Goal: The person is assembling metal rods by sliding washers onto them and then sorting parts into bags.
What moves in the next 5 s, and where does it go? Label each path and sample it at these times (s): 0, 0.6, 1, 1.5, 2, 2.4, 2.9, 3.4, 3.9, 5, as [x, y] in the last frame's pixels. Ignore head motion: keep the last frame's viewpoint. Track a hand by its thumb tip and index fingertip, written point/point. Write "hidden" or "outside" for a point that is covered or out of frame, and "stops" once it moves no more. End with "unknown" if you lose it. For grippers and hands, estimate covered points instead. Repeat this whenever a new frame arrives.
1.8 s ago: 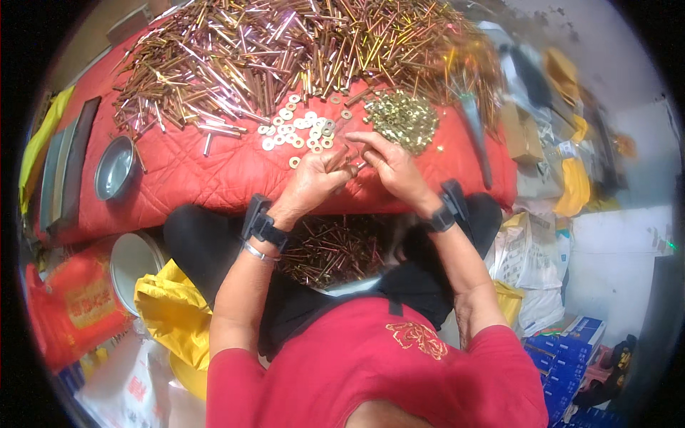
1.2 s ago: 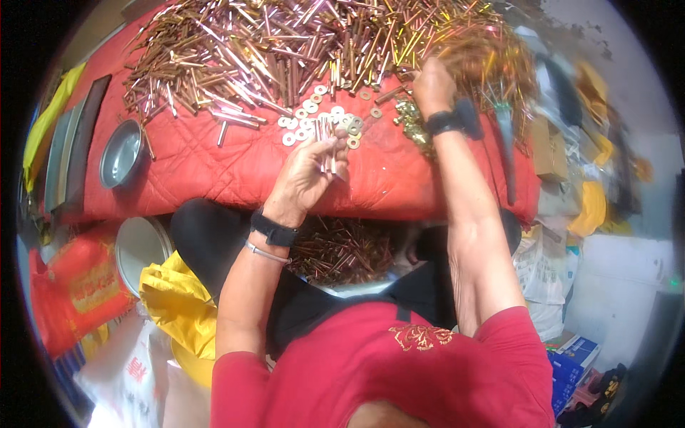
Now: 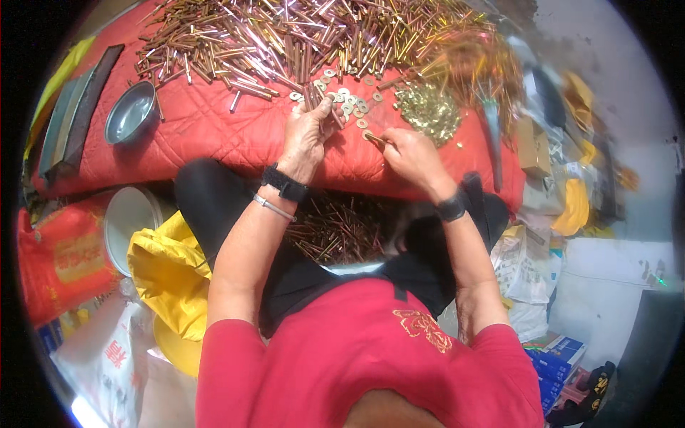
bunch of copper-colored metal sleeves: [309, 102] [304, 100] [308, 102] [317, 103] [317, 104] [350, 111] [360, 108] [368, 106] [377, 104] [375, 102]
copper-colored metal sleeve: [329, 109] [330, 106] [337, 105] [350, 112] [332, 120] [362, 129] hidden hidden hidden hidden
brass-colored threaded bolt: [380, 141] [366, 124] [382, 127] [371, 128] [341, 100] [377, 119] hidden hidden hidden hidden
flat metal washer: [367, 135] [368, 140] [391, 138] [356, 142] [322, 147] hidden hidden hidden hidden hidden
left hand: [328, 98]/[328, 96] [324, 97]/[325, 91] [328, 99]/[329, 97] [342, 106]/[342, 100] [331, 106]/[340, 111] [368, 121]/[370, 128] [405, 137]/[402, 133] [393, 121]/[389, 123] [392, 121]/[386, 125] [387, 118]/[384, 124]
right hand: [388, 142]/[387, 141] [372, 129]/[365, 126] [386, 129]/[383, 121] [374, 105]/[374, 102] [394, 107]/[398, 103] [388, 115]/[383, 108] [426, 119]/[413, 123] [416, 103]/[404, 116] [399, 95]/[397, 75] [398, 92]/[387, 80]

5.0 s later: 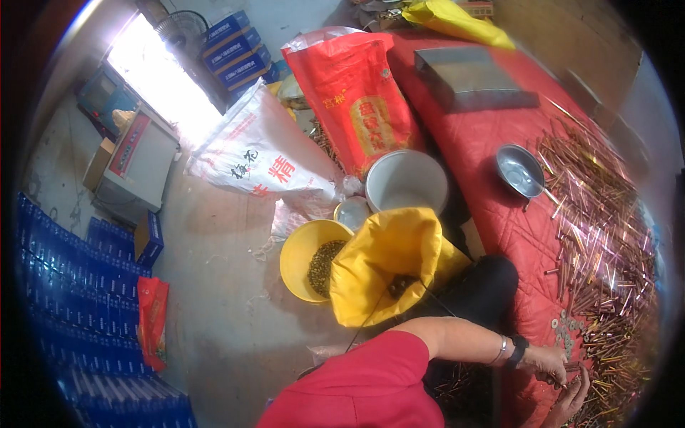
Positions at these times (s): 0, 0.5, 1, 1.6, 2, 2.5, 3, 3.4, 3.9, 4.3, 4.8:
bunch of copper-colored metal sleeves: [570, 367] [576, 363] [569, 350] [559, 335] hidden hidden hidden hidden hidden [566, 316] [560, 315]
copper-colored metal sleeve: hidden [563, 378] [544, 393] hidden hidden hidden hidden hidden hidden hidden hidden
left hand: [561, 381]/[556, 381] [565, 378]/[560, 380] [546, 390]/[547, 389] [561, 342]/[558, 349] [563, 347]/[561, 351] [582, 360]/[585, 353] [571, 373]/[576, 367] [591, 336]/[585, 339] [574, 317]/[572, 322] [573, 328]/[570, 326] [566, 326]/[566, 327]
right hand: [580, 377]/[586, 364] [580, 383]/[583, 372] [559, 397]/[563, 386] [589, 375]/[590, 370] [596, 378]/[601, 370] [593, 376]/[596, 371] [612, 383]/[615, 375] [576, 373]/[585, 359] [557, 383]/[563, 374] [559, 384]/[567, 380] [557, 378]/[557, 373]

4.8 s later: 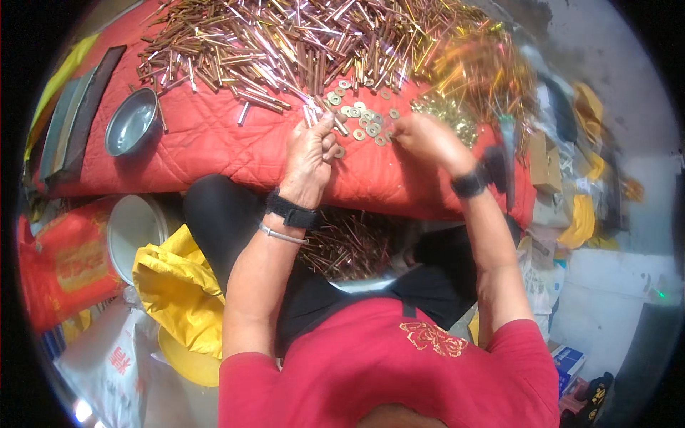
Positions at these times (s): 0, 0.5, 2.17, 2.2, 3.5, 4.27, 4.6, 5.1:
bunch of copper-colored metal sleeves: [310, 116] [312, 114] hidden hidden hidden hidden hidden [357, 187]
copper-colored metal sleeve: [333, 120] [338, 109] [317, 132] [321, 133] [392, 193] [390, 164] [392, 188] [372, 206]
brass-colored threaded bolt: [394, 132] [398, 136] [323, 105] [325, 106] [410, 181] [408, 157] [411, 179] [388, 193]
left hand: [329, 112]/[333, 111] [334, 107]/[338, 107] [321, 113]/[321, 121] [318, 115]/[315, 125] [396, 189]/[397, 194] [393, 181]/[396, 185] [393, 195]/[394, 191] [374, 199]/[375, 201]
right hand: [401, 136]/[395, 133] [402, 138]/[397, 132] [415, 124]/[417, 122] [412, 122]/[415, 122] [422, 170]/[421, 171] [408, 145]/[411, 144] [417, 164]/[416, 172] [400, 181]/[399, 179]

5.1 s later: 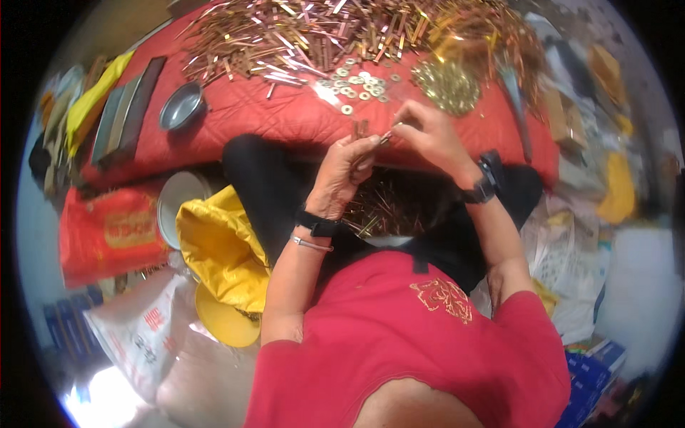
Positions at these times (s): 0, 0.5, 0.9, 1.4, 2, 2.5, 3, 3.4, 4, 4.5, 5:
bunch of copper-colored metal sleeves: [360, 131] [359, 126] [360, 104] [352, 80] [357, 85] [372, 108] [362, 105] [336, 88] [333, 90] [328, 93] [326, 93]
copper-colored metal sleeve: [375, 147] [374, 141] [377, 118] [365, 97] [370, 99] [384, 112] [396, 123] hidden hidden hidden hidden
brass-colored threaded bolt: [387, 135] [388, 131] [390, 112] [380, 95] [382, 93] hidden hidden hidden hidden hidden hidden
copper-colored metal sleeve: hidden hidden hidden hidden hidden hidden hidden hidden [346, 108] [350, 92] [358, 92]
brass-colored threaded bolt: hidden hidden hidden hidden hidden hidden hidden [406, 102] [404, 100] [401, 98] [387, 105]
left hand: [374, 139]/[376, 142] [372, 133]/[381, 142] [372, 115]/[377, 122] [363, 91]/[365, 95] [371, 92]/[376, 97] [383, 112]/[380, 110] [393, 125]/[399, 114] [344, 85]/[351, 91] [341, 86]/[356, 89] [342, 85]/[346, 81] [345, 89]/[346, 84]
right hand: [395, 122]/[400, 126] [398, 120]/[402, 123] [398, 105]/[399, 111] [385, 84]/[385, 94] [390, 78]/[390, 93] [434, 73]/[433, 72] [455, 52]/[450, 47] [422, 96]/[427, 95] [408, 102]/[407, 100] [409, 100]/[403, 99] [389, 102]/[385, 93]

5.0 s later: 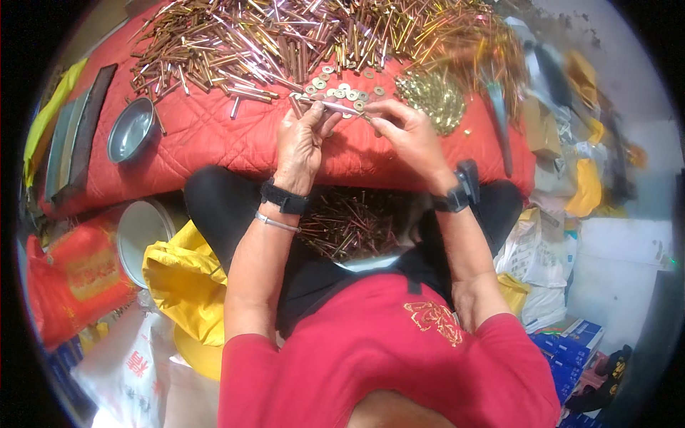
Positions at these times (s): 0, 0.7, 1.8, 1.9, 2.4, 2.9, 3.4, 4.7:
bunch of copper-colored metal sleeves: [296, 108] [301, 112] [338, 116] [343, 116] [341, 116] [341, 117] [340, 117] [361, 137]
copper-colored metal sleeve: [333, 106] [317, 127] [358, 128] [359, 129] [360, 128] [361, 129] [359, 129] [370, 172]
brass-colored threaded bolt: [370, 123] [320, 100] [370, 118] [372, 120] [373, 120] [374, 121] [372, 120] hidden
flat metal washer: [378, 133] [317, 145] hidden hidden hidden hidden hidden hidden
left hand: [318, 103]/[319, 96] [312, 108]/[327, 108] [361, 120]/[365, 129] [364, 122]/[366, 129] [364, 122]/[367, 133] [363, 124]/[367, 134] [362, 121]/[368, 133] [372, 142]/[359, 148]
right hand: [373, 121]/[367, 108] [398, 78]/[397, 75] [380, 107]/[375, 114] [380, 110]/[381, 118] [379, 101]/[374, 81] [378, 106]/[379, 81] [377, 101]/[381, 75] [393, 103]/[386, 108]

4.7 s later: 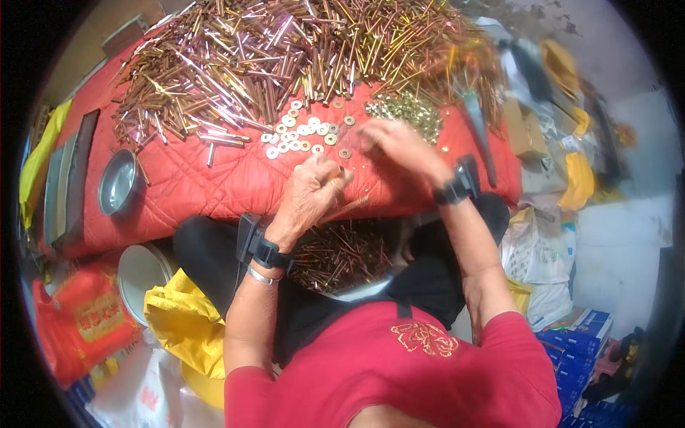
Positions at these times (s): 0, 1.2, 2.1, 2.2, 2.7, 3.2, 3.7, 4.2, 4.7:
copper-colored metal sleeve: hidden [296, 145] [321, 158] [323, 160] [316, 152] [291, 155] [324, 161] [327, 165] [331, 164]
brass-colored threaded bolt: hidden [361, 153] [351, 148] [353, 150] [338, 160] [286, 131] [339, 148] [344, 153] [347, 153]
flat metal washer: [345, 153] [347, 154] [366, 165] [367, 165] hidden hidden hidden hidden hidden
left hand: [347, 178]/[335, 185] [298, 141]/[308, 140] [318, 151]/[326, 151] [322, 155]/[327, 157] [308, 146]/[311, 142] [281, 142]/[300, 145] [327, 157]/[332, 151] [333, 160]/[335, 163] [336, 162]/[339, 161]
right hand: [366, 134]/[360, 138] [362, 156]/[358, 150] [359, 147]/[351, 140] [358, 151]/[348, 143] [348, 157]/[344, 155] [371, 101]/[379, 94] [349, 142]/[342, 135] [352, 149]/[345, 138] [353, 136]/[349, 127]

